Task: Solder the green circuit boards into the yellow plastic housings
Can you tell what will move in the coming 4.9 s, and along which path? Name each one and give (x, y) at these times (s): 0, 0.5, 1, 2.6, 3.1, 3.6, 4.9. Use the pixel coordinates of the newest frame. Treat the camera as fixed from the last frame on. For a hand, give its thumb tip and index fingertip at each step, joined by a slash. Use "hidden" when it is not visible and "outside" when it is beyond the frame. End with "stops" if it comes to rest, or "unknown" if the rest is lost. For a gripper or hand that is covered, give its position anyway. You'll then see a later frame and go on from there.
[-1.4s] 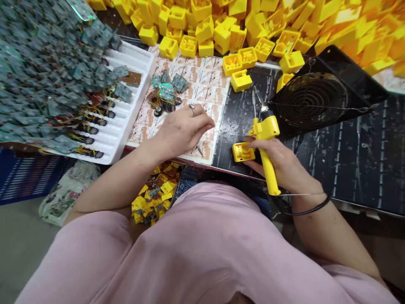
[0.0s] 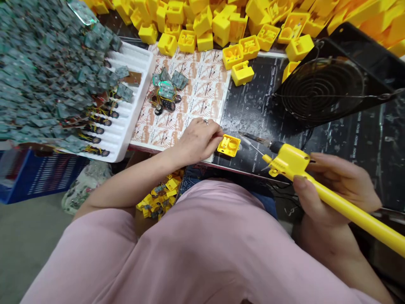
yellow soldering iron: (299, 169) (286, 169) (278, 179) hidden hidden hidden (270, 168)
left hand: (218, 138)/(218, 138) (216, 142)/(215, 144) (219, 145)/(217, 147) (219, 141)/(220, 143) stops
right hand: (283, 174)/(323, 154) (280, 175)/(303, 156) (269, 187)/(284, 184) unknown

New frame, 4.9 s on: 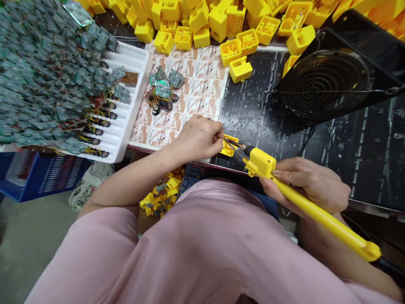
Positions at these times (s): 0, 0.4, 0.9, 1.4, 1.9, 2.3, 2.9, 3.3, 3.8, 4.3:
yellow soldering iron: (267, 169) (290, 165) (290, 162) (310, 164) (314, 159) (322, 154) (282, 124) (256, 124) (273, 134) (256, 136)
yellow plastic housing: (240, 70) (240, 70) (240, 70) (240, 70) (240, 70) (231, 121) (205, 149) (207, 147) (209, 145) (211, 143)
yellow plastic housing: (230, 51) (230, 51) (230, 51) (230, 51) (230, 51) (230, 51) (230, 51) (230, 51) (230, 51) (237, 145)
yellow plastic housing: (247, 41) (247, 41) (247, 41) (247, 41) (247, 41) (251, 84) (241, 125) (244, 140) (250, 146) (247, 153)
left hand: (218, 138)/(217, 139) (218, 138)/(217, 139) (219, 139)/(218, 139) (226, 156)/(235, 132) (206, 124)/(217, 107) (244, 105)/(256, 84) (209, 149)/(215, 137) (207, 120)/(202, 111) (207, 141)/(221, 120) (206, 152)/(223, 142)
right hand: (262, 177)/(278, 181) (278, 173)/(294, 171) (281, 169)/(303, 152) (298, 167)/(328, 155) (303, 164)/(329, 153) (310, 160)/(346, 147) (250, 144)/(256, 131) (240, 146)/(237, 131) (250, 158)/(250, 138) (238, 156)/(236, 141)

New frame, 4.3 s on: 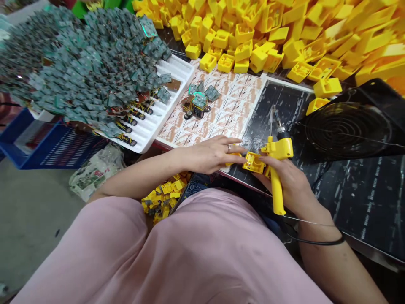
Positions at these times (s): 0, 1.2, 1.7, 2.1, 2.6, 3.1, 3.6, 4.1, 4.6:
yellow soldering iron: (278, 158) (289, 155) (259, 145) (278, 149) (275, 147) (346, 192) (285, 187) (276, 186) (294, 182)
yellow plastic housing: (268, 171) hidden hidden hidden hidden (281, 169) (281, 169) (281, 169) hidden
green circuit board with wires: (211, 93) (210, 84) (207, 153) (211, 157) (216, 162) (219, 165) hidden hidden hidden
left hand: (227, 162)/(244, 156) (210, 84)/(216, 65) (197, 156)/(208, 158) (216, 145)/(214, 145) (224, 154)/(225, 155) (225, 153)/(223, 154) (227, 156)/(222, 156) stops
right hand: (256, 173)/(259, 159) (262, 165)/(261, 154) (238, 163)/(240, 152) (249, 165)/(251, 151) (246, 166)/(249, 152) (337, 205)/(352, 169) (279, 196)/(290, 184) (276, 196)/(284, 197) (289, 193)/(299, 189)

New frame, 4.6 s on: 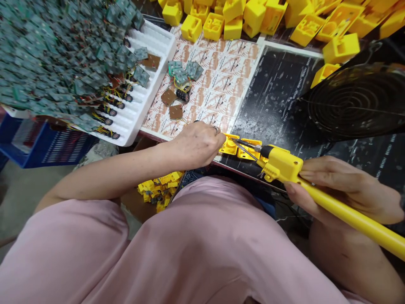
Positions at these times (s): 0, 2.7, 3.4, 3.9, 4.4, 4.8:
yellow soldering iron: (289, 171) hidden (291, 142) (291, 158) (291, 176) (291, 192)
yellow plastic housing: (229, 144) (229, 144) (223, 140) (228, 136) stops
green circuit board with wires: (176, 111) (170, 119) (211, 146) hidden hidden hidden
left hand: (217, 142)/(211, 145) (178, 120)/(178, 116) (206, 146)/(216, 138) (228, 143)/(228, 146) (229, 143)/(224, 148) (232, 144)/(225, 147)

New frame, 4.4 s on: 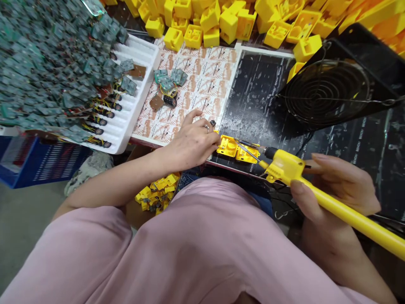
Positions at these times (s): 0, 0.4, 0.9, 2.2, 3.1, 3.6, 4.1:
yellow soldering iron: (274, 165) (275, 180) (275, 170) (295, 166) (294, 170) (293, 171) (289, 173)
left hand: (217, 141)/(214, 147) (220, 142)/(215, 146) (222, 135)/(217, 138) (193, 145)/(186, 149) (207, 153)/(203, 137) (222, 147)/(222, 148) (218, 145)/(218, 150)

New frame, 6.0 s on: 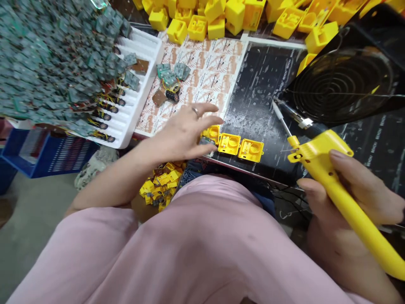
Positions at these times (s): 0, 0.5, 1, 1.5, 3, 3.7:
yellow soldering iron: (327, 162) (281, 140) (280, 141) (269, 135) hidden (298, 176)
yellow plastic housing: (251, 150) (248, 151) (246, 148) (235, 143) stops
green circuit board with wires: (170, 79) (170, 79) (165, 68) hidden hidden hidden
left hand: (218, 147)/(223, 125) (155, 138)/(163, 131) (170, 76)/(163, 68) (197, 129)/(199, 133) (228, 133)/(225, 136) (231, 134)/(227, 137)
right hand: (291, 175)/(329, 150) (250, 163)/(256, 145) (249, 162)/(256, 141) (237, 157)/(244, 135) unknown

